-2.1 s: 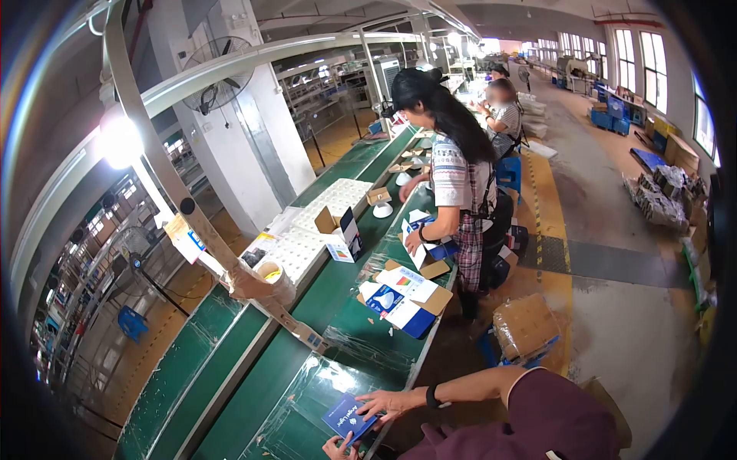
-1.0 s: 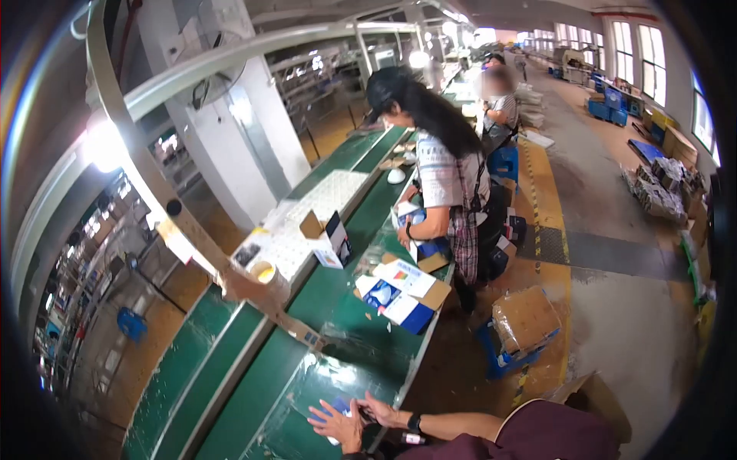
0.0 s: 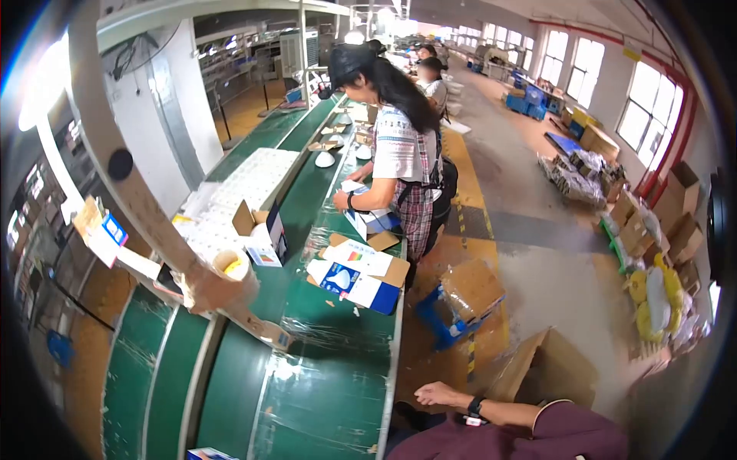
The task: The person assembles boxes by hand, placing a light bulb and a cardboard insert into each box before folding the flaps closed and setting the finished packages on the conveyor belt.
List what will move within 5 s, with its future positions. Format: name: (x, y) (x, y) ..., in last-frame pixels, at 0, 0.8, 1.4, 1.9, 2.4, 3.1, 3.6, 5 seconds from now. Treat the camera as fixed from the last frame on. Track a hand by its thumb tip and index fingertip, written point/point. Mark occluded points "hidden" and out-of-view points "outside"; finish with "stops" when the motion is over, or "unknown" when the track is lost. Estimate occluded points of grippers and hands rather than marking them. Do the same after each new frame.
blue and white light bulb box: (264, 237) (259, 246) (297, 296) (315, 388) (323, 384) (316, 384) hidden (315, 419)
left hand: (200, 453)/outside outside (344, 352)/(331, 347) (338, 390)/(343, 387) (349, 390)/(352, 389) (337, 394)/(333, 392) unknown
right hand: (416, 390)/(414, 394) (279, 229)/(265, 207) (314, 272)/(314, 271) (356, 395)/(347, 392) (358, 393)/(355, 387) (350, 393)/(335, 386) unknown

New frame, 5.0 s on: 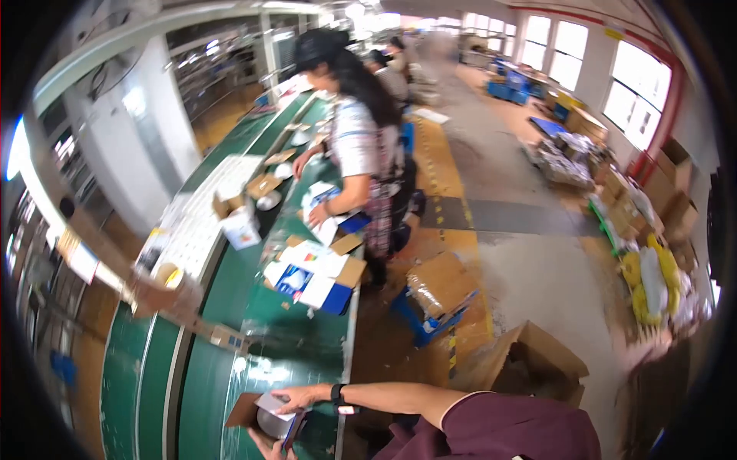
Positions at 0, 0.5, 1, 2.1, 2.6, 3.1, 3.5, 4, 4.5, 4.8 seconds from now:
blue and white light bulb box: (274, 419) (274, 420) (279, 430) (280, 425) (279, 425) (277, 420) (256, 439) outside outside outside
blue and white light bulb box: (240, 223) (240, 223) (240, 223) (240, 223) (240, 223) (240, 223) (240, 223) (240, 223) (240, 223) (244, 244)
left hand: (287, 439)/(274, 429) (297, 444)/(274, 426) (290, 439)/(278, 423) (302, 446)/(280, 436) (286, 440)/(276, 442) (277, 436)/(273, 437) (251, 429)/(224, 433) outside outside outside
right hand: (278, 415)/(268, 393) (251, 389)/(250, 390) (284, 434)/(260, 429) (309, 425)/(290, 424) (286, 421)/(284, 417) (283, 418)/(276, 401) (260, 407)/(253, 420) (290, 407)/(300, 419) (275, 368)/(279, 373) (239, 288)/(236, 277)

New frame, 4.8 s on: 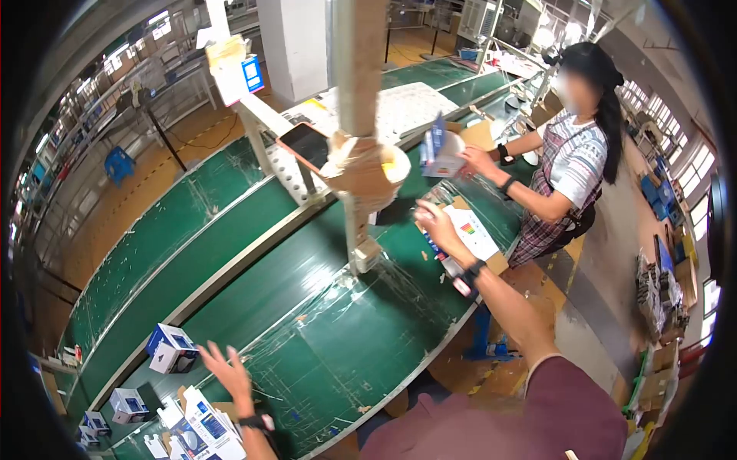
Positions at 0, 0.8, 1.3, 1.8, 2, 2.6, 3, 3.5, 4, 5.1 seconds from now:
blue and white light bulb box: (396, 192) (399, 243) (355, 341) (343, 355) (343, 360) (336, 354) (337, 357) (341, 360) (333, 355) (339, 360)
left hand: (229, 352)/(208, 345) (408, 346)/(401, 330) (378, 374)/(378, 372) (371, 379)/(371, 383) (373, 382)/(374, 385) (365, 381)/(362, 380) (281, 393)/(257, 378) (368, 403)/(357, 383) (367, 403)/(356, 386) (353, 413)/(352, 410)
right hand: (416, 218)/(417, 205) (429, 232)/(423, 227) (391, 380)/(391, 376) (383, 387)/(384, 381) (392, 398)/(382, 388) (381, 399)/(378, 392) (362, 377)/(360, 369) (362, 403)/(354, 363) (364, 396)/(365, 380) (356, 373)/(356, 347)

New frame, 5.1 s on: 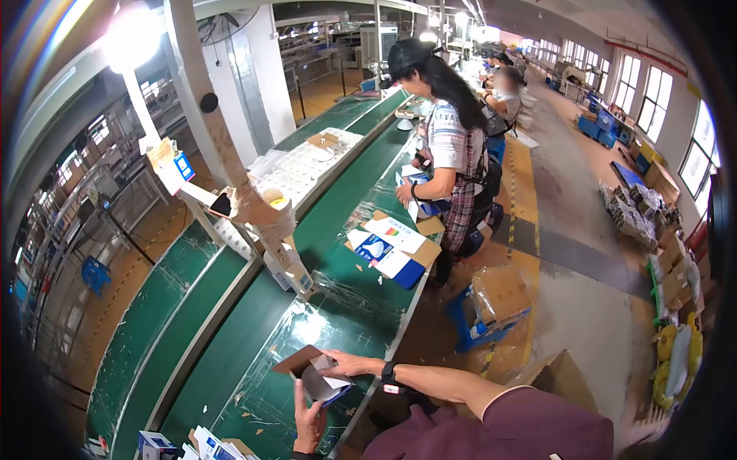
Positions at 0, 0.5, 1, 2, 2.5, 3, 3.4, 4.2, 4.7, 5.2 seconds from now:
blue and white light bulb box: (319, 378) (319, 385) (307, 383) (316, 395) (327, 386) (263, 403) (201, 409) (170, 410) stops
blue and white light bulb box: (279, 269) (279, 269) (279, 269) (279, 269) (279, 269) (279, 269) (211, 310) (255, 372) (278, 389) (279, 399)
left hand: (327, 407)/(325, 404) (330, 404)/(318, 383) (323, 401)/(311, 385) (324, 408)/(322, 395) (311, 392)/(286, 394) (263, 381)/(230, 373) (186, 394)/(162, 384) (295, 396)/(295, 379) (294, 377)/(301, 383) (310, 379)/(314, 376)
right hand: (320, 372)/(316, 354) (304, 370)/(302, 372) (319, 393)/(308, 387) (348, 385)/(334, 382) (317, 374)/(312, 355) (281, 346)/(281, 334) (244, 286)/(245, 269) (300, 380)/(281, 370) (302, 381)/(296, 374) (315, 384)/(293, 375)

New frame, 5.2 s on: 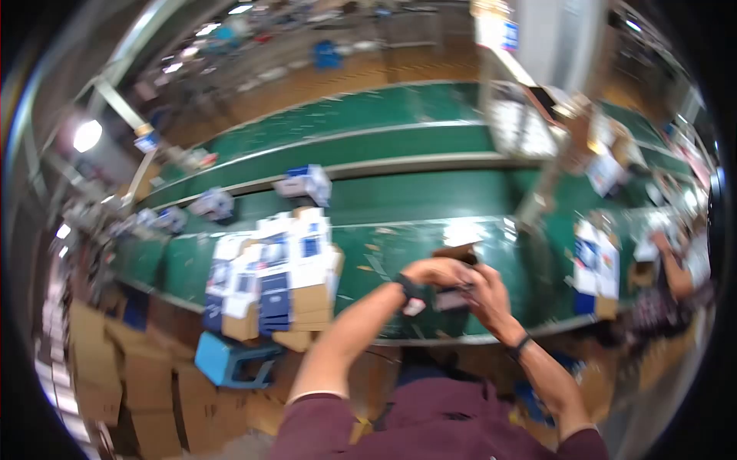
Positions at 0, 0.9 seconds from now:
left hand: (464, 286)/(467, 287) (443, 316)/(439, 277)
right hand: (465, 295)/(468, 272) (456, 314)/(451, 267)

